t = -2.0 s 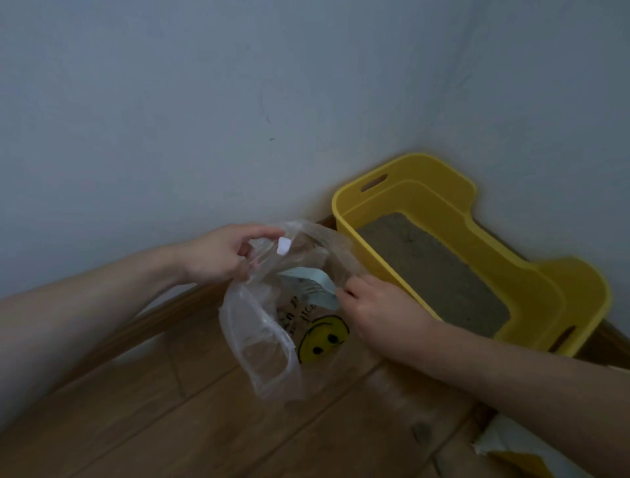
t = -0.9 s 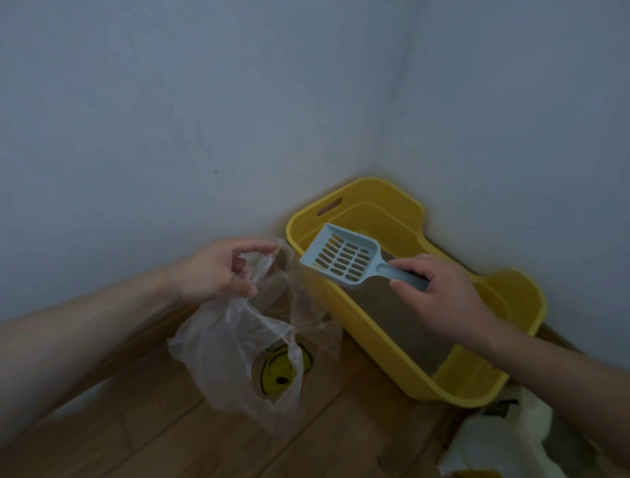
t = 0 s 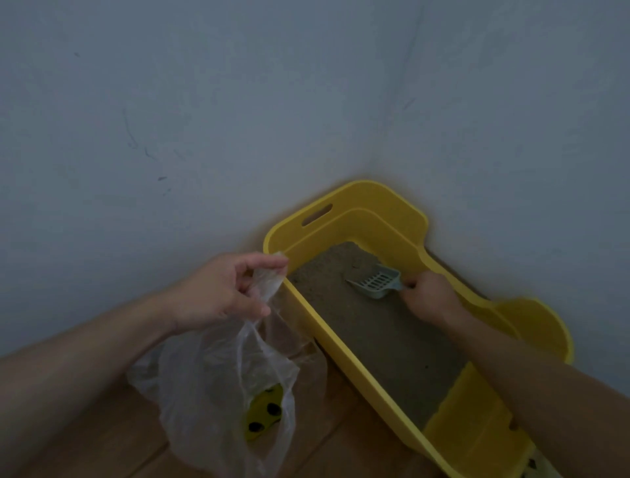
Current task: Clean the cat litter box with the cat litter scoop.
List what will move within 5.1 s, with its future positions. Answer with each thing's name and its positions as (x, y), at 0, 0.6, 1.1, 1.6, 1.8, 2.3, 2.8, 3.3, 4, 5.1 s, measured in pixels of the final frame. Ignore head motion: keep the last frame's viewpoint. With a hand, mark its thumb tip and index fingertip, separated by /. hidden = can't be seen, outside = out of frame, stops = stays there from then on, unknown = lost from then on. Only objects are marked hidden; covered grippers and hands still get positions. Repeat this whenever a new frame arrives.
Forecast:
light blue slotted litter scoop: (380, 282) (361, 263) (360, 261) (357, 261) (354, 261) (355, 266) (345, 286) (250, 409) (206, 390) (349, 272)
clear plastic bag with yellow smiley face: (233, 379) (231, 366) (230, 367) (231, 368) (230, 369) (229, 376) (215, 402) (185, 441) (169, 447) (214, 411)
left hand: (268, 317)/(288, 264) (256, 313)/(277, 264) (258, 313)/(280, 266) (263, 313)/(281, 265) (263, 316)/(282, 267) (257, 318)/(278, 268) (223, 340)/(254, 283) (163, 383)/(210, 317) (105, 412)/(173, 325) (203, 350)/(251, 282)
right hand: (405, 287)/(401, 292) (385, 276)/(381, 275) (384, 277)/(384, 265) (381, 279)/(381, 267) (378, 280)/(377, 268) (382, 287)/(378, 272) (387, 309)/(381, 283) (312, 411)/(299, 392) (269, 438)/(254, 411) (366, 296)/(368, 298)

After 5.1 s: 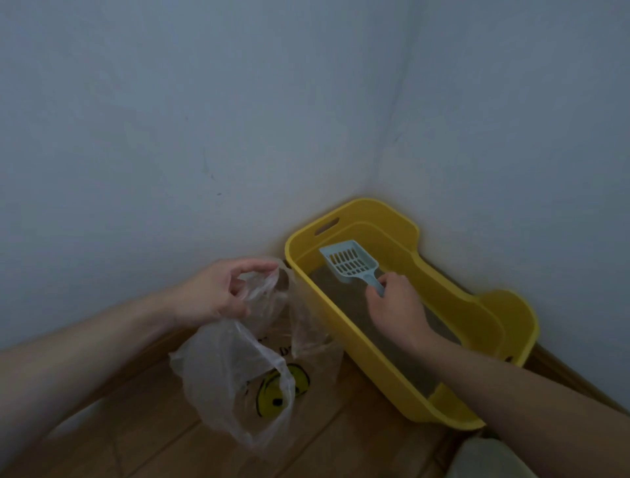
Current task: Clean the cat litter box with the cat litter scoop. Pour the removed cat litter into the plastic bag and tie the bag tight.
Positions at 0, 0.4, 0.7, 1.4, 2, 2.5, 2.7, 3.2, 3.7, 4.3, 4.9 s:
light blue slotted litter scoop: (354, 265) (342, 271) (336, 278) (336, 284) stops
clear plastic bag with yellow smiley face: (256, 360) (257, 347) (256, 353) (258, 354) (242, 371) (214, 377) (196, 388) (211, 377) (214, 370) (214, 391) (216, 374)
left hand: (248, 314)/(281, 268) (264, 306)/(292, 262) (265, 307)/(290, 265) (263, 311)/(294, 266) (199, 330)/(241, 286) (144, 345)/(185, 291) (156, 340)/(187, 290) (163, 432)/(166, 375) (153, 415)/(160, 408) (225, 363)/(242, 303) (225, 336)/(223, 325)
right hand: (368, 286)/(370, 289) (352, 287)/(358, 287) (336, 306)/(346, 309) (347, 283)/(358, 277) (272, 330)/(296, 292) (274, 315)/(287, 327) (257, 316)/(271, 336) (275, 293)/(276, 319) (280, 278)/(285, 302) (246, 284)/(252, 307) (249, 277)/(258, 245)

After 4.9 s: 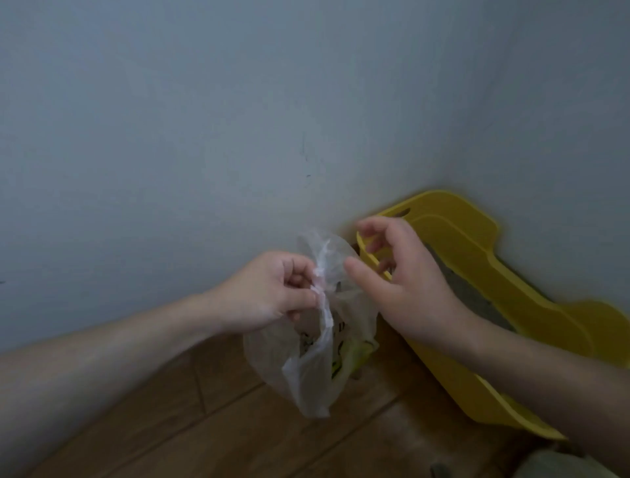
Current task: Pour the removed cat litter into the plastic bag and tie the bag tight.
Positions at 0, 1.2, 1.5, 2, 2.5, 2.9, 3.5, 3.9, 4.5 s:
clear plastic bag with yellow smiley face: (313, 335) (305, 320) (307, 330) (332, 308) (325, 326) (332, 328) (329, 313) (322, 320) (302, 298)
left hand: (322, 304)/(320, 294) (346, 225)/(350, 215) (342, 221)/(307, 206) (335, 230)/(316, 219) (349, 253)/(304, 238) (338, 242)/(328, 236) (333, 240)/(327, 239) (338, 239)/(331, 237) (333, 228)/(334, 235)
right hand: (349, 254)/(355, 226) (307, 244)/(290, 230) (322, 254)/(317, 207) (321, 229)/(316, 223) (341, 230)/(336, 225) (320, 272)/(318, 232) (320, 250)/(332, 252) (329, 248)/(334, 227) (321, 240)/(319, 239)

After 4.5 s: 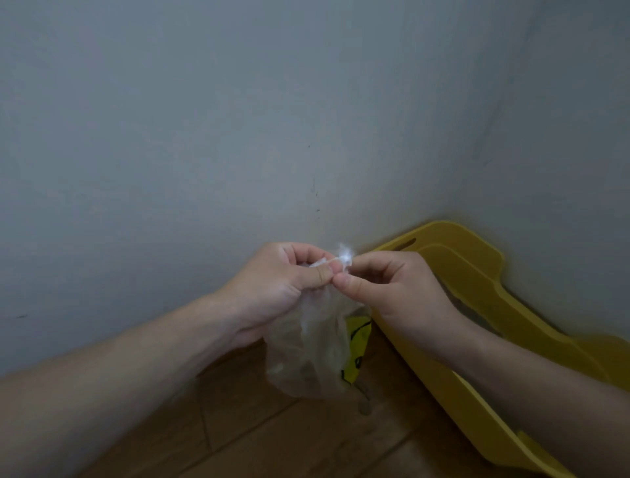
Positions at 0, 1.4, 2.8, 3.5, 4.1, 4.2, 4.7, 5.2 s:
clear plastic bag with yellow smiley face: (315, 335) (311, 319) (324, 339) (337, 344) (331, 329) (331, 323) (330, 343) (331, 325)
left hand: (345, 267)/(346, 273) (263, 275)/(260, 287) (301, 278)/(297, 268) (296, 298)/(289, 287) (289, 288)/(292, 283) (285, 286)/(288, 282) (279, 292)/(280, 288) (338, 269)/(337, 241)
right hand: (333, 278)/(330, 277) (403, 269)/(406, 280) (362, 341)/(359, 288) (367, 314)/(381, 308) (384, 308)/(387, 301) (389, 302)/(392, 297) (392, 296)/(398, 295) (360, 271)/(355, 243)

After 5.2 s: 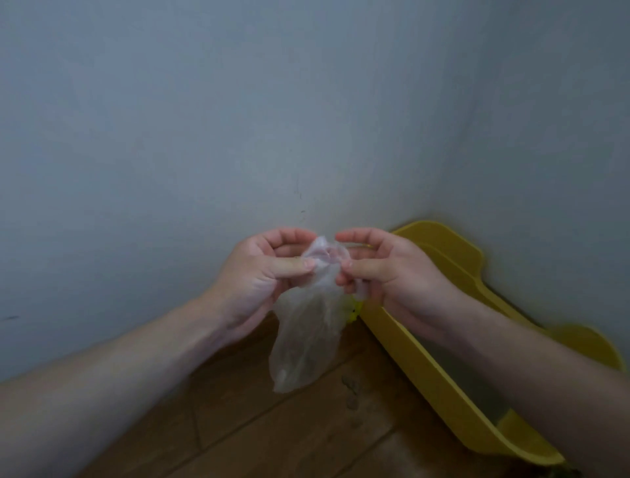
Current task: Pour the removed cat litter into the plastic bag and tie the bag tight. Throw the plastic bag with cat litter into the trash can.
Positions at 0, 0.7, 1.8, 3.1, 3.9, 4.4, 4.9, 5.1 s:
clear plastic bag with yellow smiley face: (311, 320) (316, 343) (340, 106) hidden hidden hidden hidden hidden
left hand: (316, 267)/(316, 240) (348, 285)/(337, 241) unknown
right hand: (338, 268)/(334, 242) (322, 262)/(328, 231) unknown

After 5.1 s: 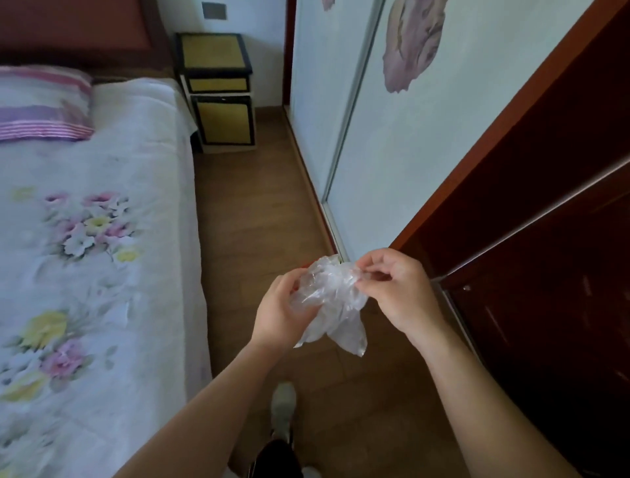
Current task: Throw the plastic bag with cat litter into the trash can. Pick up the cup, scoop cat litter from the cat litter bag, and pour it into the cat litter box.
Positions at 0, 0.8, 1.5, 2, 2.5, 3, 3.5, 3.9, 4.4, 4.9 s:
clear plastic bag with yellow smiley face: (332, 301) (319, 269) (316, 272) (318, 276) (318, 276) hidden hidden hidden hidden hidden
left hand: (325, 301)/(310, 272) (313, 261)/(308, 251) (316, 256)/(304, 247) (305, 193)/(291, 184) (304, 271)/(271, 265) outside unknown
right hand: (354, 279)/(354, 269) (330, 248)/(329, 244) (325, 247)/(329, 241) (334, 184)/(333, 174) (334, 214)/(312, 194) outside unknown

